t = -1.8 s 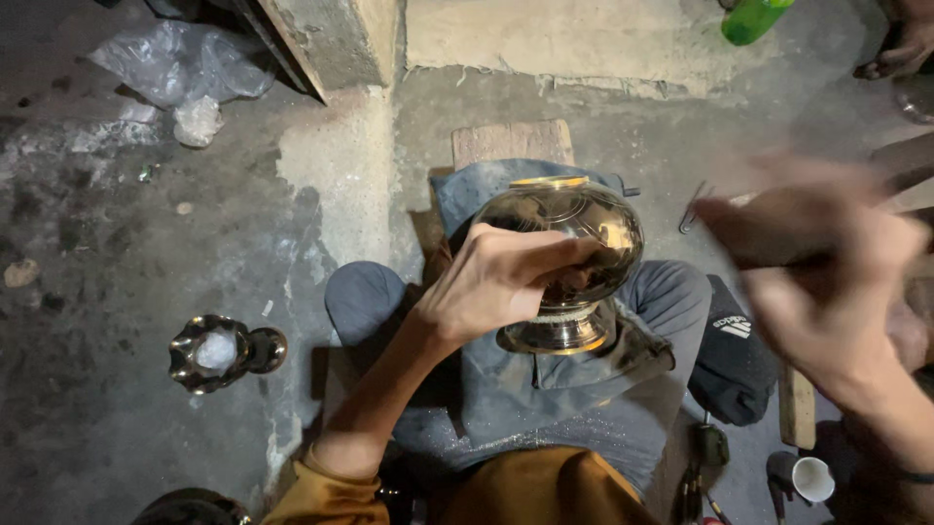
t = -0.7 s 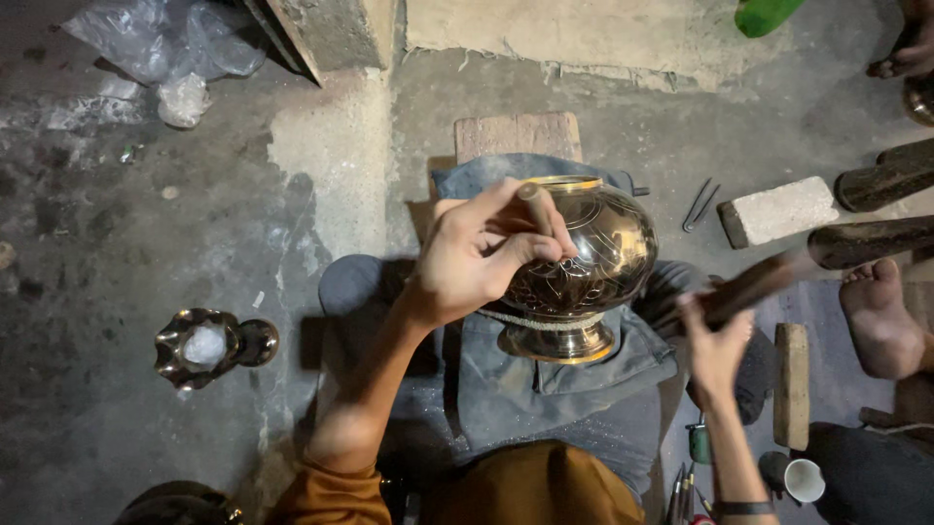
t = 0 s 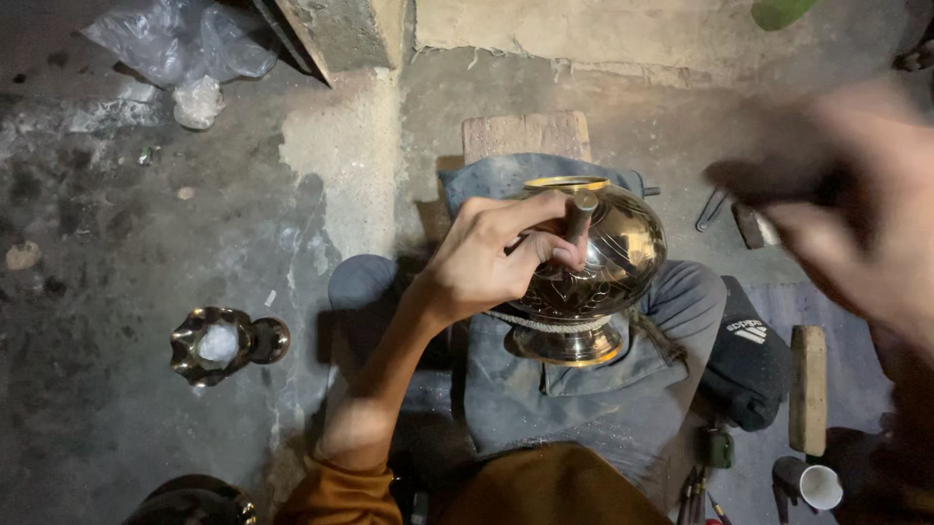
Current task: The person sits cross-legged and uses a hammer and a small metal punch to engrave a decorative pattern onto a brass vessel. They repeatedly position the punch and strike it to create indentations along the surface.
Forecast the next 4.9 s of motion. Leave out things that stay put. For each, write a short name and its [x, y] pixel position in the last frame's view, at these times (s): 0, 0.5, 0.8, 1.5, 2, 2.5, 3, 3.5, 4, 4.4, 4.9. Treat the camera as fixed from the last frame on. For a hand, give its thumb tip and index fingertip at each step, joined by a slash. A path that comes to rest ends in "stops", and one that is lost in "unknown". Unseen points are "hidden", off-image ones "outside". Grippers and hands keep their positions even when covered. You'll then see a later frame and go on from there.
wooden mallet stick: [781, 160] [622, 171] [624, 112] [560, 125] [473, 169] [532, 222] [531, 235] [518, 256] [469, 278] [523, 272] [816, 127]
small metal punch: [579, 226] [573, 240] [560, 234] [529, 249] [527, 253] [520, 268] [512, 280] [518, 296] [530, 272] [541, 250] [556, 221]
left hand: [558, 237]/[579, 223] [554, 248]/[566, 238] [546, 240]/[557, 234] [527, 251]/[538, 259] [528, 257]/[541, 264] [524, 263]/[534, 271] [523, 278]/[529, 276] [527, 287]/[535, 286] [525, 286]/[529, 273] [505, 284]/[490, 262] [570, 245]/[563, 241]
right hand: [767, 182]/[757, 104] [730, 193]/[683, 92] [697, 190]/[660, 111] [694, 155]/[633, 90] [667, 175]/[580, 136] [679, 179]/[581, 141] [669, 162]/[541, 147] [682, 184]/[560, 167] [693, 197]/[536, 198] [717, 265]/[615, 171] [719, 212]/[752, 180]

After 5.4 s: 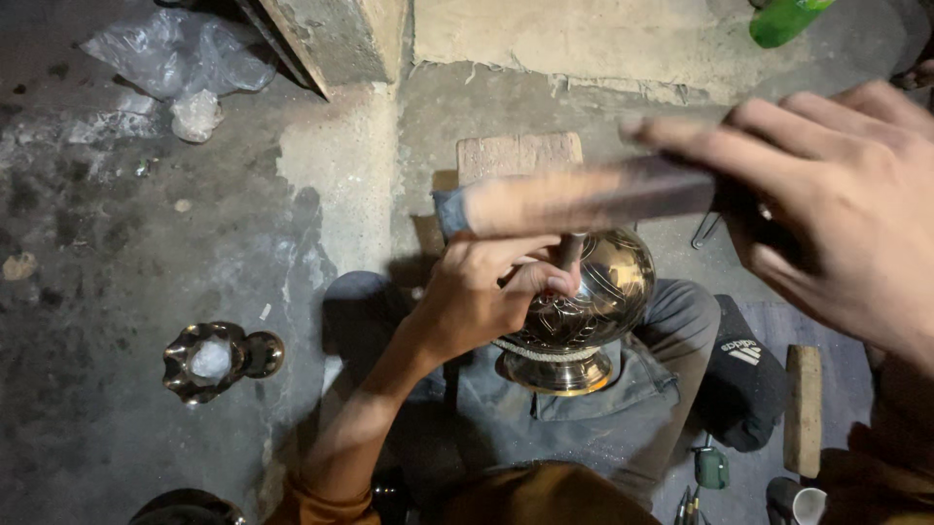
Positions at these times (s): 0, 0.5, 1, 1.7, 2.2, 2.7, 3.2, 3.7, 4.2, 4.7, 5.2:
wooden mallet stick: [613, 194] [721, 167] [688, 218] [696, 112] [548, 207] [521, 263] [513, 261] [500, 268] [544, 264] [877, 155] [773, 109]
small metal punch: [571, 254] [584, 265] [594, 279] [538, 276] [531, 274] [519, 302] [510, 301] [512, 303] [513, 308] [508, 265] [545, 253]
left hand: [564, 270]/[569, 280] [570, 286]/[579, 277] [547, 290]/[582, 278] [539, 279]/[551, 285] [531, 277]/[544, 288] [523, 294]/[534, 299] [523, 297]/[523, 307] [518, 298]/[526, 295] [523, 307]/[533, 307] [524, 273]/[522, 272] [544, 257]/[549, 273]
right hand: [718, 222]/[666, 128] [738, 242]/[731, 130] [720, 260]/[715, 161] [715, 207]/[750, 63] [705, 211]/[599, 150] [654, 236]/[524, 226] [656, 225]/[523, 195] [677, 228]/[540, 203] [676, 258]/[538, 233] [776, 238]/[832, 189] [719, 186]/[760, 105]

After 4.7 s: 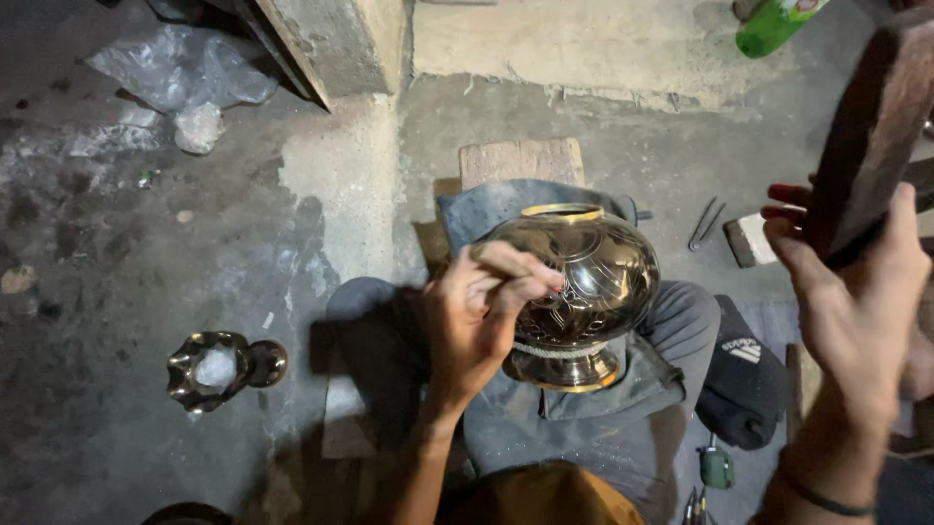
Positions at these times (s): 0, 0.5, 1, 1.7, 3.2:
wooden mallet stick: [864, 153] [765, 110] [519, 122] [555, 232] [618, 262]
small metal punch: [514, 265] [550, 253] [536, 261] [535, 280] [530, 305]
left hand: [529, 273]/[527, 272] [549, 256]/[554, 272] [542, 264]/[551, 276] [549, 277]/[540, 284] [541, 304]/[569, 305]
right hand: [772, 235]/[823, 186] [716, 185]/[753, 106] [641, 168]/[570, 118] [671, 200]/[586, 148] [729, 293]/[659, 201]

